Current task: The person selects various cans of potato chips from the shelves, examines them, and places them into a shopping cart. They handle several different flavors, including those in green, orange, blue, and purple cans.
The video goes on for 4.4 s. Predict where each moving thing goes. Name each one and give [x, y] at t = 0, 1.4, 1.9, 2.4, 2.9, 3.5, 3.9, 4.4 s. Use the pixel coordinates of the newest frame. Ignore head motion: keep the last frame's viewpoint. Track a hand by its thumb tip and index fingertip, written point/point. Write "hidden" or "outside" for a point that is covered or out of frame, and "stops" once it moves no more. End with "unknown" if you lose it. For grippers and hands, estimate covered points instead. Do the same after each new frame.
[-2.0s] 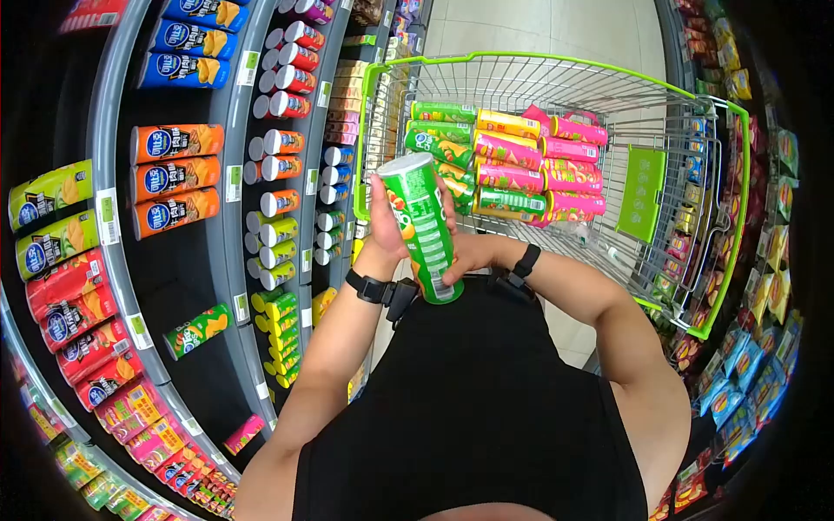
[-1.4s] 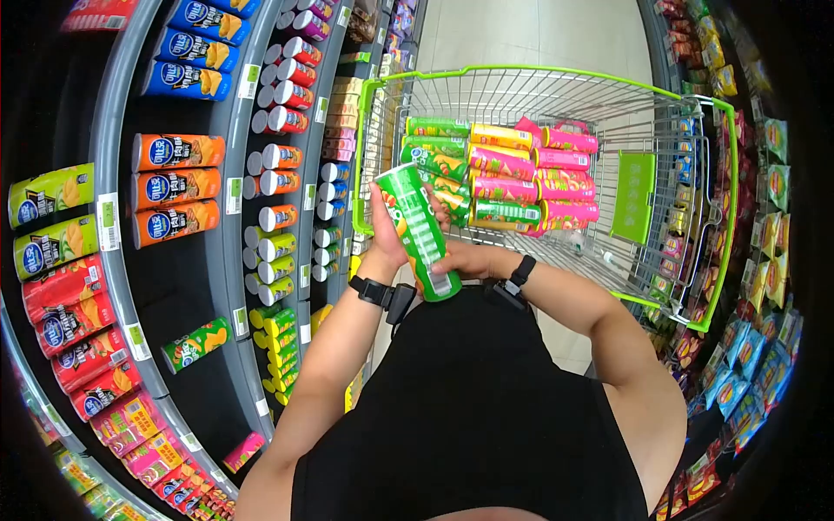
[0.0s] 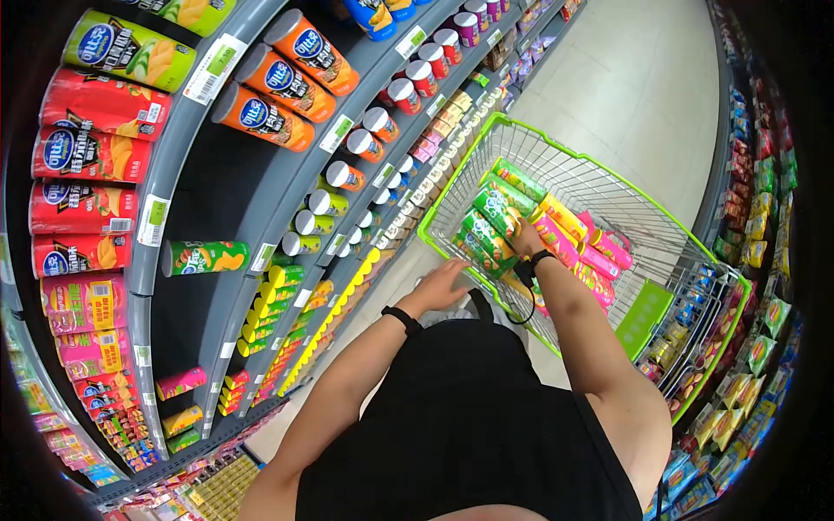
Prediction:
orange Copico chip can: [287, 85] [287, 85] [287, 101] [296, 90] [295, 86] [387, 234] [442, 259] [467, 261]
left hand: [464, 290]/[470, 263] [346, 293]/[347, 288] [347, 289]/[348, 286] [352, 290]/[353, 286] [363, 287]/[363, 283] [379, 296]/[376, 266] [434, 312]/[436, 272] [461, 314]/[473, 288]
right hand: [512, 236]/[517, 219] [275, 116]/[244, 81] [255, 131]/[229, 96] [268, 96]/[251, 69] [266, 107]/[257, 74] [349, 240]/[357, 185] [418, 251]/[444, 210] [476, 277]/[456, 251]

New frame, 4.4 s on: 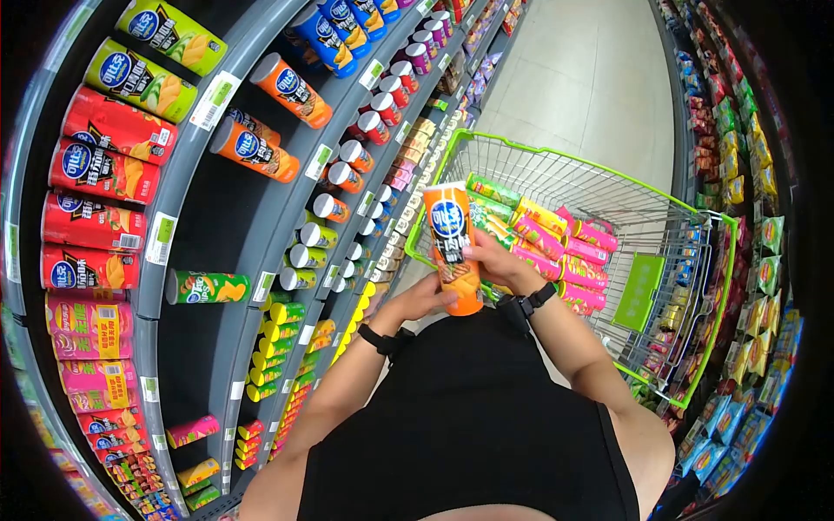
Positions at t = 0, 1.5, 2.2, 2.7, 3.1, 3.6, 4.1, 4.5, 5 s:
orange Copico chip can: [453, 250] [504, 211] [515, 206] [477, 184] [471, 169] [499, 176] [527, 177] [541, 211] [531, 201]
green-rimmed shopping cart: [580, 254] [580, 254] [580, 254] [580, 254] [580, 254] [580, 254] [577, 205] [581, 200] [559, 166]
left hand: [458, 294]/[465, 273] [493, 246]/[482, 226] [481, 228]/[491, 217] [454, 197]/[469, 197] [446, 176]/[461, 175] [496, 181]/[501, 197] [497, 206]/[495, 201] [493, 216]/[489, 215] [478, 219]/[479, 202]
right hand: [462, 247]/[440, 235] [514, 208]/[506, 201] [536, 199]/[504, 186] [479, 169]/[476, 169] [478, 158]/[471, 157] [505, 162]/[504, 162] [531, 190]/[530, 164] [546, 211]/[544, 202] [474, 110]/[475, 103]

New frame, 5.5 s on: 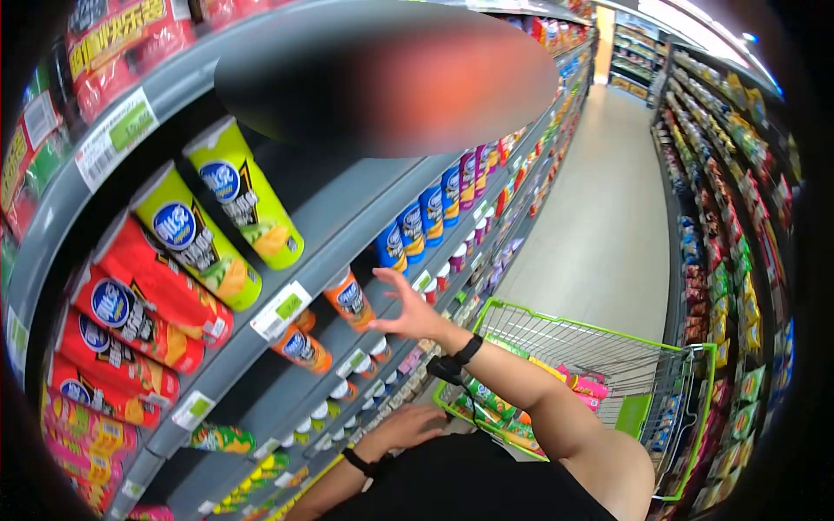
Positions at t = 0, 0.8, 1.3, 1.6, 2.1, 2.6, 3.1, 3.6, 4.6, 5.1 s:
orange Copico chip can: [349, 300] [423, 329] [463, 359] [481, 384] [462, 349] [464, 350] [468, 377] [469, 356] [508, 381] [510, 393]
green-rimmed shopping cart: [580, 391] [580, 391] [580, 391] [580, 391] [580, 391] [580, 391] [580, 391] [580, 391] [555, 383] [566, 387]
left hand: [441, 431]/[444, 416] [415, 405]/[412, 399] [459, 410]/[454, 369] [454, 426]/[476, 399] [460, 395]/[442, 352] [461, 396]/[452, 359] [459, 402]/[467, 398] [468, 400]/[449, 366] [460, 425]/[453, 416] [456, 424]/[451, 414]
right hand: [372, 328]/[378, 269] [411, 348]/[424, 312] [469, 358]/[471, 330] [495, 380]/[477, 349] [460, 347]/[477, 324] [457, 358]/[466, 335] [482, 376]/[465, 353] [475, 361]/[476, 344] [504, 388]/[510, 373] [511, 409]/[517, 401]

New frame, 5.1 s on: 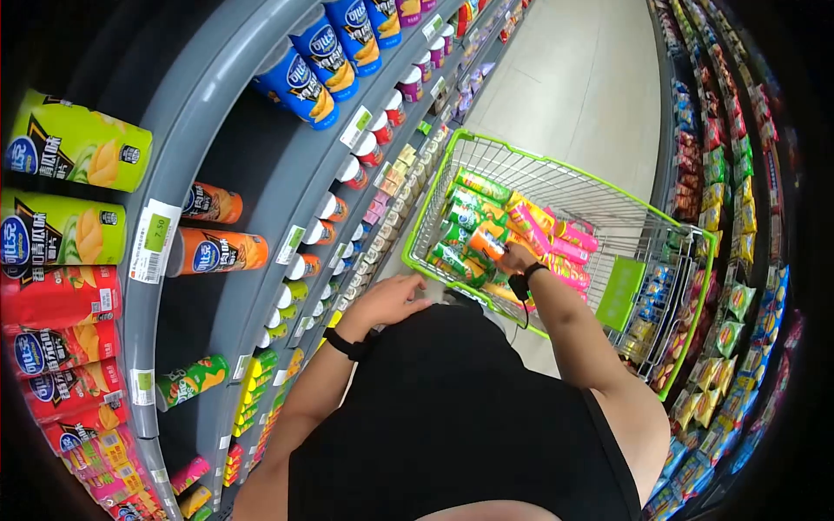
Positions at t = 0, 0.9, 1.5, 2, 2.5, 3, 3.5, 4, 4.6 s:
orange Copico chip can: [493, 244] [475, 229] [480, 236] stops
orange Copico chip can: [211, 203] [211, 203] [211, 203] hidden hidden hidden [289, 210] [433, 298] [500, 307]
left hand: [428, 303]/[422, 288] [411, 313]/[403, 301] [408, 304]/[402, 288] [369, 310]/[363, 296] [347, 317]/[341, 305] [350, 325]/[346, 311] [373, 321]/[369, 308] [466, 320]/[424, 281] [510, 319]/[492, 281]
right hand: [495, 264]/[501, 253] [474, 245]/[480, 230] [325, 182]/[321, 177] [226, 200]/[215, 174] [238, 197]/[233, 188] [241, 211]/[231, 192] [272, 232]/[270, 191] [438, 331]/[435, 289] [504, 350]/[500, 305]

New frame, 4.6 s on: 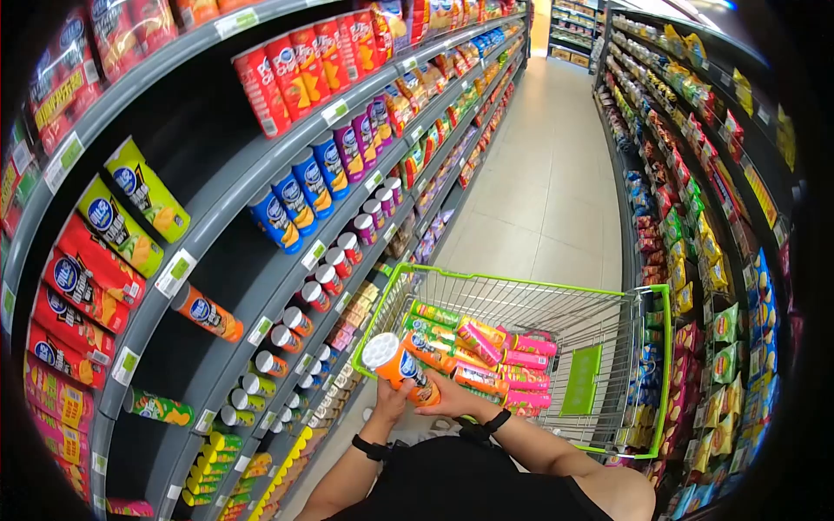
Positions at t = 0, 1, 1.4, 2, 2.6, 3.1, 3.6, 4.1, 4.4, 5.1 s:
orange Copico chip can: [401, 370] [414, 366] [429, 379] [418, 383] [423, 377] [416, 372] [483, 368] [491, 384] [490, 387] [485, 379]
left hand: [412, 381]/[400, 356] [419, 370]/[405, 341] [443, 383]/[435, 358] [419, 384]/[420, 352] [429, 385]/[420, 359] [429, 381]/[418, 364] [424, 401]/[415, 392] [436, 411]/[428, 398] [449, 420]/[446, 402] [429, 427]/[416, 393]
right hand: [416, 413]/[412, 378] [429, 394]/[418, 381] [425, 416]/[420, 381] [428, 416]/[413, 398] [431, 410]/[419, 389] [426, 407]/[423, 385] [487, 395]/[500, 374] [492, 409]/[495, 404] [484, 410]/[490, 410] [489, 402]/[505, 390]

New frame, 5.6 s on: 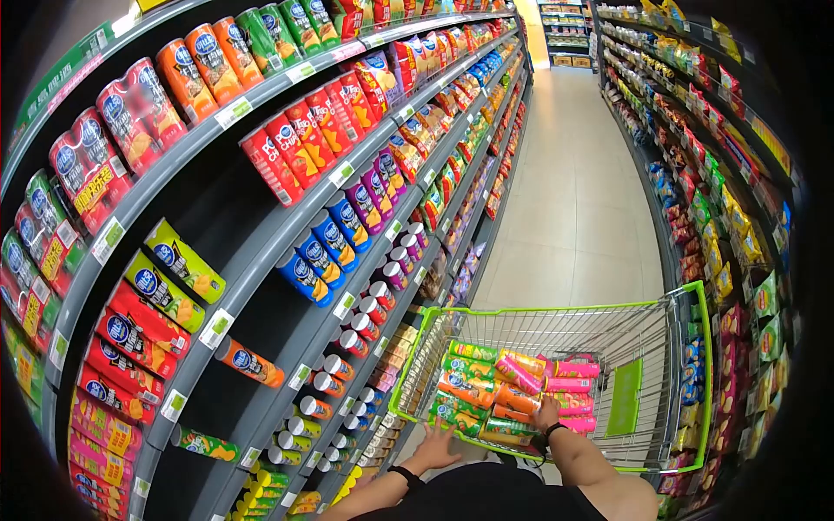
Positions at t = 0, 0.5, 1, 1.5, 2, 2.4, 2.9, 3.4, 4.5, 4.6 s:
orange Copico chip can: [519, 400] [516, 366] stops
green-rimmed shopping cart: [560, 382] [556, 381] [545, 368] [498, 346] [488, 338] [518, 332] [557, 312] [560, 286] [569, 266] [569, 265]
blue Copico chip can: [305, 277] [305, 277] [305, 277] [305, 277] [305, 277] [305, 277] [305, 277] [305, 277] [318, 255] [318, 257]
left hand: [461, 457]/[455, 425] [460, 452]/[453, 421] [451, 433]/[445, 406] [415, 399]/[406, 385] [384, 492]/[387, 500] [415, 432]/[414, 437] [435, 396]/[433, 397] [376, 297]/[360, 282] [336, 250]/[314, 230] [335, 254]/[316, 233]
right hand: [530, 411]/[543, 397] [529, 417]/[535, 405] [491, 403]/[491, 403] [456, 400]/[453, 390] [461, 384]/[466, 389] [463, 379]/[473, 383] [487, 354]/[494, 357] [506, 321]/[512, 324] [525, 298]/[529, 304] [524, 298]/[528, 305]

